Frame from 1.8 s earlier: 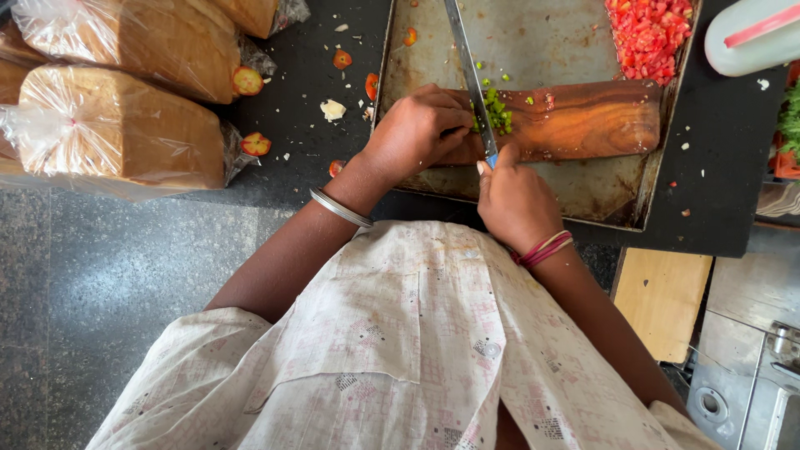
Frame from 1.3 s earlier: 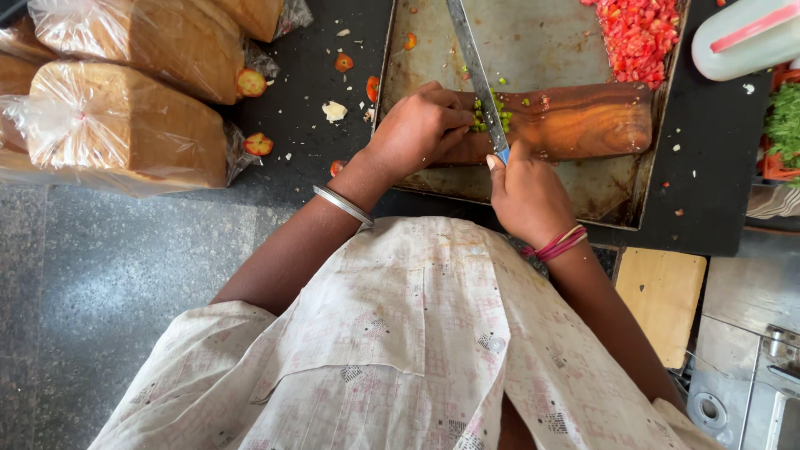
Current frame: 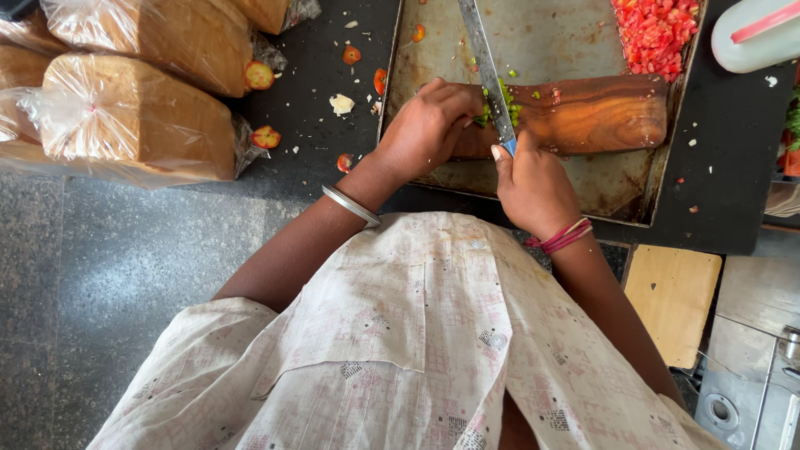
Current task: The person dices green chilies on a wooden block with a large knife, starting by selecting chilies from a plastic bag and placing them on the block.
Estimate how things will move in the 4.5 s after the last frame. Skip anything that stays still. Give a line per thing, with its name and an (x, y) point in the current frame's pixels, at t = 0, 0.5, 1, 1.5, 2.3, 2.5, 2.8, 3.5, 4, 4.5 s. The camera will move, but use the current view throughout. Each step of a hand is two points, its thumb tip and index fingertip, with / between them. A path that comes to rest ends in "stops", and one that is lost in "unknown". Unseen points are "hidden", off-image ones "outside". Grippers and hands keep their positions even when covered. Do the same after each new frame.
long knife with blue handle: (488, 69) (469, 70) (478, 73) (482, 77) (482, 82) (477, 79) (512, 68) (501, 71) (527, 44) (529, 62)
small bunch of green chilies with stems: (482, 116) (480, 117) (483, 122) (487, 123) (485, 132) (487, 132) (474, 129) hidden hidden hidden
left hand: (466, 122)/(475, 113) (466, 117)/(468, 104) (463, 120)/(468, 112) (460, 124)/(466, 114) (469, 128)/(470, 117) (471, 129)/(470, 118) (458, 125)/(469, 109) (311, 61)/(309, 52) (396, 83)/(395, 67) (410, 100)/(412, 83)
right hand: (495, 150)/(517, 156) (491, 148)/(517, 149) (496, 149)/(520, 152) (499, 153)/(523, 155) (497, 160)/(518, 170) (497, 161)/(520, 163) (517, 151)/(532, 161) (517, 170)/(532, 178) (560, 120)/(582, 129) (563, 135)/(580, 140)

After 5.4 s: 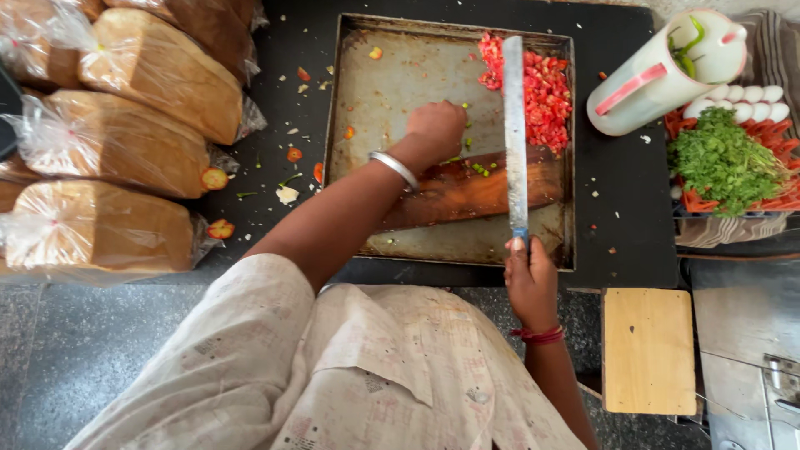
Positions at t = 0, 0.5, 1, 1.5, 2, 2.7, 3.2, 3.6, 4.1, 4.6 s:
long knife with blue handle: (516, 153) (423, 179) (403, 193) (390, 171) (392, 170) (388, 170) (394, 183) (396, 180) (437, 154) (382, 194)
short green chili piece: hidden (397, 224) (398, 218) hidden hidden hidden (395, 222) (396, 220) (410, 206) (410, 206)
left hand: (451, 135)/(454, 128) (398, 228)/(401, 212) (402, 225)/(401, 215) (405, 229)/(404, 219) (407, 228)/(405, 217) (403, 228)/(402, 218) (400, 227)/(399, 219) (401, 225)/(400, 215) (399, 220)/(391, 214) (401, 209)/(367, 162)
right hand: (515, 240)/(506, 249) (462, 253)/(473, 261) (441, 259)/(460, 256) (424, 242)/(442, 242) (421, 242)/(441, 239) (417, 235)/(438, 239) (425, 251)/(445, 250) (424, 256)/(445, 256) (443, 230)/(458, 239) (429, 254)/(446, 253)

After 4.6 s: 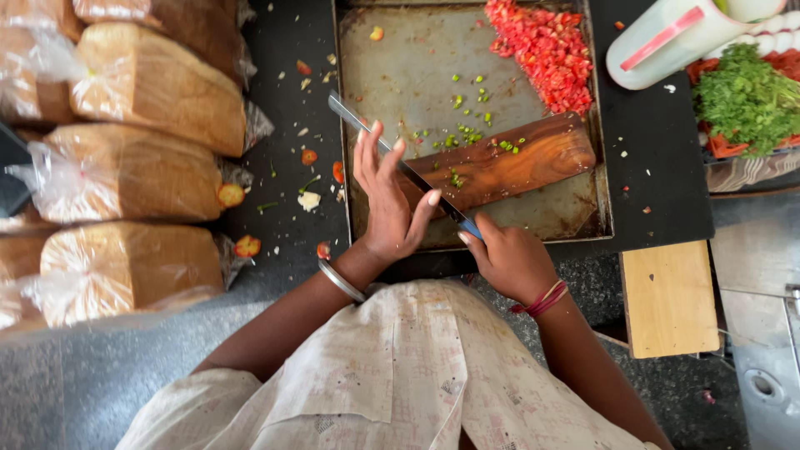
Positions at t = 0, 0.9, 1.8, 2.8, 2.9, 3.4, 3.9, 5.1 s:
long knife with blue handle: (410, 172) (526, 120) outside outside outside outside outside (632, 113)
handful of green chilies: hidden outside outside outside outside outside (605, 220) (624, 215)
left hand: (435, 188)/(396, 141) (467, 139)/(413, 90) outside/(798, 10) outside outside outside (577, 229)/(584, 204) (553, 244)/(565, 242)
right hand: (466, 231)/(483, 228) (585, 167)/(605, 167) outside outside outside outside outside/(782, 184) (676, 193)/(666, 200)

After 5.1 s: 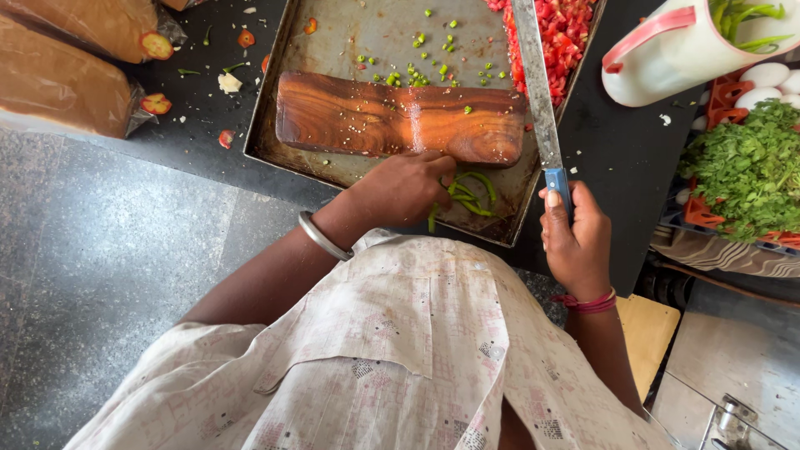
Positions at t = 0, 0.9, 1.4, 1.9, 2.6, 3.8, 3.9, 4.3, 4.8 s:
long knife with blue handle: (539, 100) (426, 96) (416, 81) (417, 89) (418, 90) (419, 80) (417, 93) (406, 73) (414, 88)
single green chili: (434, 212) (411, 139) (406, 140) (409, 139) (392, 132) (393, 135) (394, 135) (386, 136) (395, 136)
left hand: (434, 210)/(446, 212) (387, 148)/(405, 137) (389, 143)/(403, 136) (391, 146)/(398, 137) (393, 146)/(403, 122) (391, 147)/(403, 127) (390, 147)/(399, 130) (394, 144)/(397, 135) (392, 147)/(396, 125)
right hand: (549, 192)/(543, 199) (447, 192)/(461, 193) (423, 172)/(444, 176) (431, 182)/(452, 182) (437, 182)/(457, 184) (434, 178)/(456, 181) (431, 182)/(452, 188) (423, 173)/(447, 175) (431, 181)/(452, 188)

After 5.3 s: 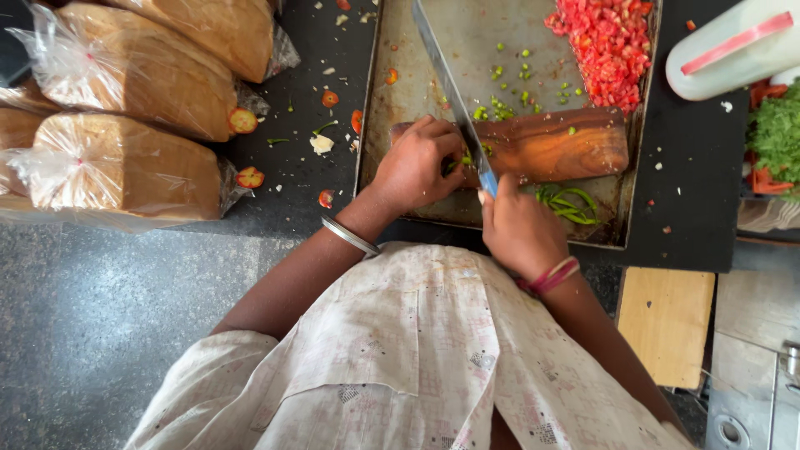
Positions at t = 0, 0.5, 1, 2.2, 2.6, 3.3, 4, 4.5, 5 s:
long knife with blue handle: (455, 103) (459, 113) (456, 106) (449, 102) (460, 101) (468, 112) (458, 116) (459, 121) (456, 105)
left hand: (460, 172)/(455, 158) (451, 169)/(448, 159) (453, 173)/(449, 163) (452, 176)/(447, 169) (452, 173)/(448, 166) (442, 159)/(445, 145) (455, 169)/(456, 159) (460, 170)/(461, 157) (464, 169)/(466, 160)
right hand: (484, 194)/(503, 192) (489, 203)/(509, 204) (482, 194)/(504, 194) (479, 193)/(502, 192) (491, 197)/(514, 195) (494, 202)/(513, 207) (487, 202)/(508, 207) (490, 208)/(511, 211) (482, 202)/(505, 201)

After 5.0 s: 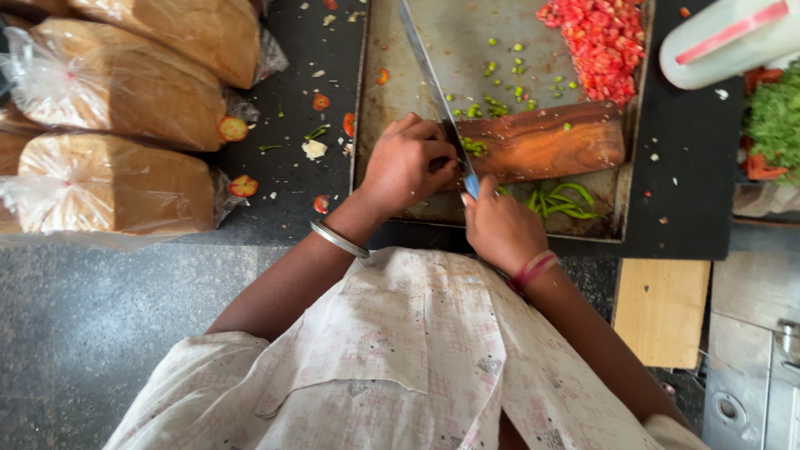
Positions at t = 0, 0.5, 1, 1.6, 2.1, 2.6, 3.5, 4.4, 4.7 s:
long knife with blue handle: (440, 103) (561, 105) (566, 105) (486, 123) (461, 81) (420, 121) (417, 85) stops
single green chili: hidden hidden hidden (396, 172) (417, 156) (411, 149) stops
left hand: (450, 167)/(451, 158) (465, 178)/(472, 164) (474, 198)/(478, 184) (396, 158)/(394, 145) (400, 166)/(421, 146) (403, 162)/(415, 142) (402, 158)/(412, 145) stops
right hand: (469, 199)/(493, 198) (563, 202)/(578, 198) (582, 202)/(598, 205) (553, 209)/(554, 221) (487, 170)/(502, 174) (454, 197)/(473, 197) (439, 172)/(460, 176) stops

